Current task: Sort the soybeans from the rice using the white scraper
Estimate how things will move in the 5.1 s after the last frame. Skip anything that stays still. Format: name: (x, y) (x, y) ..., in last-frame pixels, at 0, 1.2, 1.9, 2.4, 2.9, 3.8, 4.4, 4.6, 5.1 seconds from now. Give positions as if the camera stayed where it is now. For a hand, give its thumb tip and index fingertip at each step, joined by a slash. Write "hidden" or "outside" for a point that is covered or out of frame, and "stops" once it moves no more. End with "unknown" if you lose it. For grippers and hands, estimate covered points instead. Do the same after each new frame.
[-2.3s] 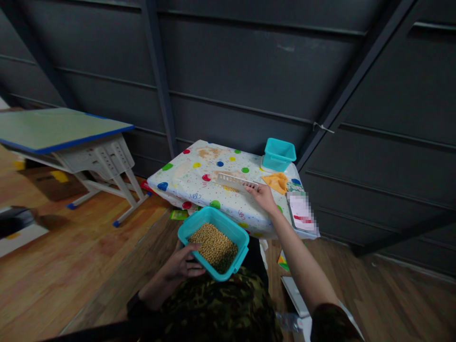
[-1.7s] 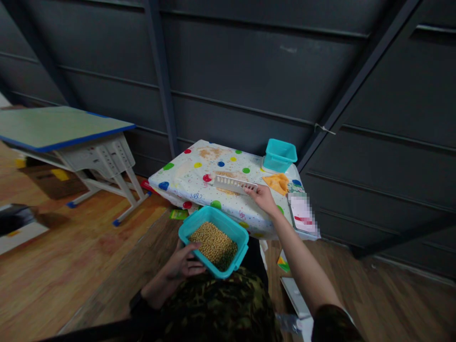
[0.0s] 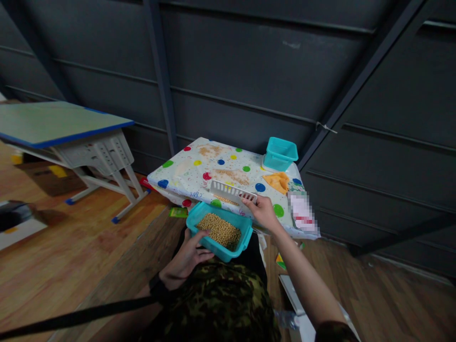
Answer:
teal plastic tub of soybeans: (219, 231) (211, 229) (211, 229) stops
white slotted scraper: (232, 195) (230, 168) (228, 171) (226, 173) (225, 176) (221, 180) stops
loose soybeans mixed with rice: (231, 178) (228, 177) (227, 179) (224, 181) (222, 184) (215, 188) (214, 189) stops
left hand: (212, 230)/(202, 228) (202, 229)/(194, 226) (201, 229)/(193, 227) unknown
right hand: (242, 198)/(248, 208) (236, 168)/(244, 176) (236, 172)/(242, 179) (233, 174)/(241, 181) (233, 177)/(241, 184) (230, 182)/(236, 189) stops

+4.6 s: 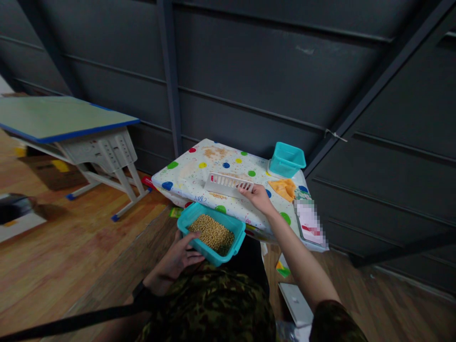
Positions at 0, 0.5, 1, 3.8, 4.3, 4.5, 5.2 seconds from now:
loose soybeans mixed with rice: (219, 195) (220, 197) (219, 199) (229, 192) (229, 194) (229, 195) (228, 200)
right hand: (238, 188)/(242, 196) (237, 190)/(243, 197) (236, 191)/(240, 197) (244, 183)/(245, 187) (244, 184)/(244, 186) stops

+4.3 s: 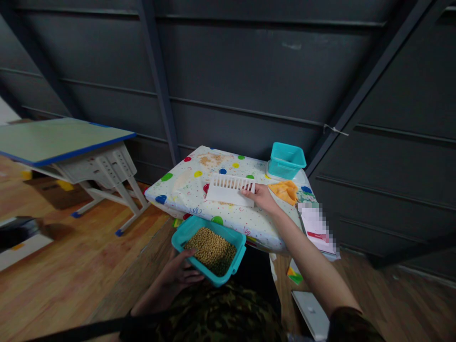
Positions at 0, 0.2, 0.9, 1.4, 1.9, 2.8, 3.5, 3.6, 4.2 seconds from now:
white slotted scraper: (231, 190) (231, 191) (229, 193) (229, 196) (228, 197) (228, 199) (228, 210) (226, 216) (227, 200)
loose soybeans mixed with rice: (224, 203) (224, 205) (223, 210) (223, 212) (222, 214) (221, 218) (231, 188) stops
right hand: (240, 192)/(241, 193) (240, 192)/(241, 193) (238, 195)/(238, 194) (238, 196)/(238, 194) (237, 197)/(238, 196) (237, 201)/(237, 199) (237, 213)/(247, 224) (236, 221)/(244, 233) (236, 204)/(240, 208)

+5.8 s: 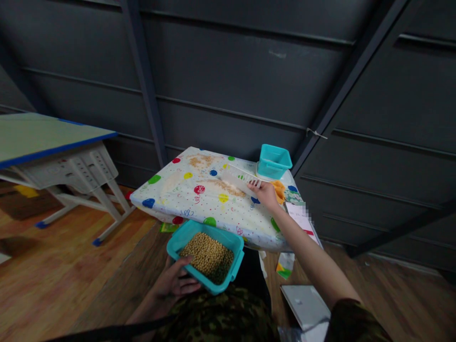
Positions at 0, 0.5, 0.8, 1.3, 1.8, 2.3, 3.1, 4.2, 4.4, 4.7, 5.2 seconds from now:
teal plastic tub of soybeans: (206, 256) (207, 256) (208, 257) (209, 257) (207, 258) (208, 258) (221, 263) (221, 261) (221, 262) (219, 260) (216, 256)
white slotted scraper: (241, 181) (236, 184) (237, 188) (236, 195) (287, 184) (256, 199) (259, 208) (258, 227) (260, 227) (252, 224) (254, 215)
loose soybeans mixed with rice: (229, 188) (228, 193) (227, 196) (228, 204) (227, 211) stops
left hand: (193, 255)/(186, 253) (194, 256)/(187, 253) (196, 256)/(188, 253) (199, 258)/(189, 253) (196, 258)/(190, 257) (198, 259)/(190, 255) (212, 264)/(200, 258) (211, 266)/(199, 259) (213, 266)/(201, 258) (209, 265)/(200, 255) (204, 258)/(199, 253)
right hand: (248, 184)/(251, 190) (243, 188)/(247, 194) (244, 191)/(254, 201) (247, 198)/(253, 206) (293, 191)/(297, 192) (265, 204)/(268, 212) (269, 212)/(268, 219) (272, 234)/(270, 236) (272, 236)/(269, 238) (263, 235)/(259, 234) (263, 225)/(263, 232)

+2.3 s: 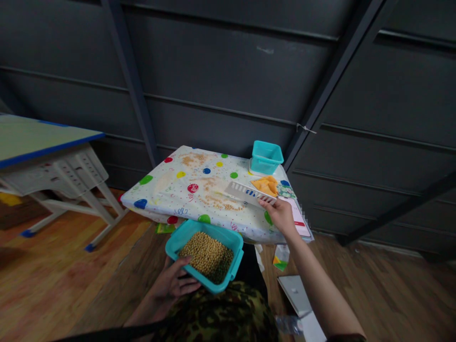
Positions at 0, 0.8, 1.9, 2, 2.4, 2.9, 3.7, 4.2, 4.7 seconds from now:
teal plastic tub of soybeans: (204, 255) (216, 259) (217, 257) (217, 258) (215, 256) (212, 252) stops
white slotted scraper: (249, 195) (253, 203) (251, 222) (254, 222) (246, 219) (247, 210) (243, 207) stops
loose soybeans mixed with rice: (222, 202) (222, 202) (222, 202) (222, 202) (222, 202) (222, 202) (212, 209) (211, 211) (212, 213)
left hand: (193, 256)/(186, 253) (207, 260)/(196, 256) (207, 262)/(196, 257) (208, 262)/(197, 256) (204, 261)/(196, 253) (200, 255)/(195, 250) stops
right hand: (258, 199)/(261, 206) (261, 207)/(261, 214) (265, 227)/(263, 230) (264, 229)/(262, 231) (256, 228)/(253, 229) (256, 219)/(257, 226) (251, 211)/(260, 225) stops

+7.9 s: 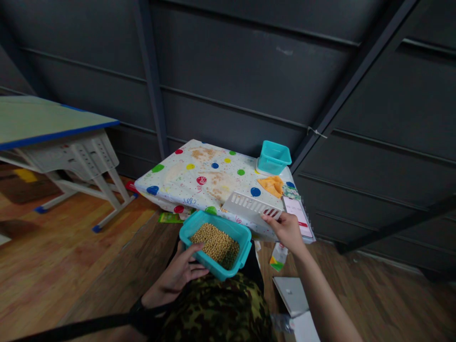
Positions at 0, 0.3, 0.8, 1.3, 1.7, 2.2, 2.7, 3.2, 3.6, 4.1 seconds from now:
white slotted scraper: (252, 212) (250, 215) (247, 204) (244, 208) (244, 210) (259, 207) (255, 212) (268, 202) (265, 202) (259, 198)
right hand: (261, 212)/(269, 226) (260, 215)/(265, 226) (255, 209)/(261, 221) (252, 211)/(261, 224) (254, 215)/(259, 225) (268, 212)/(272, 221) (264, 213)/(271, 225) (275, 208)/(277, 216) (272, 207)/(273, 216) (266, 202)/(267, 208)

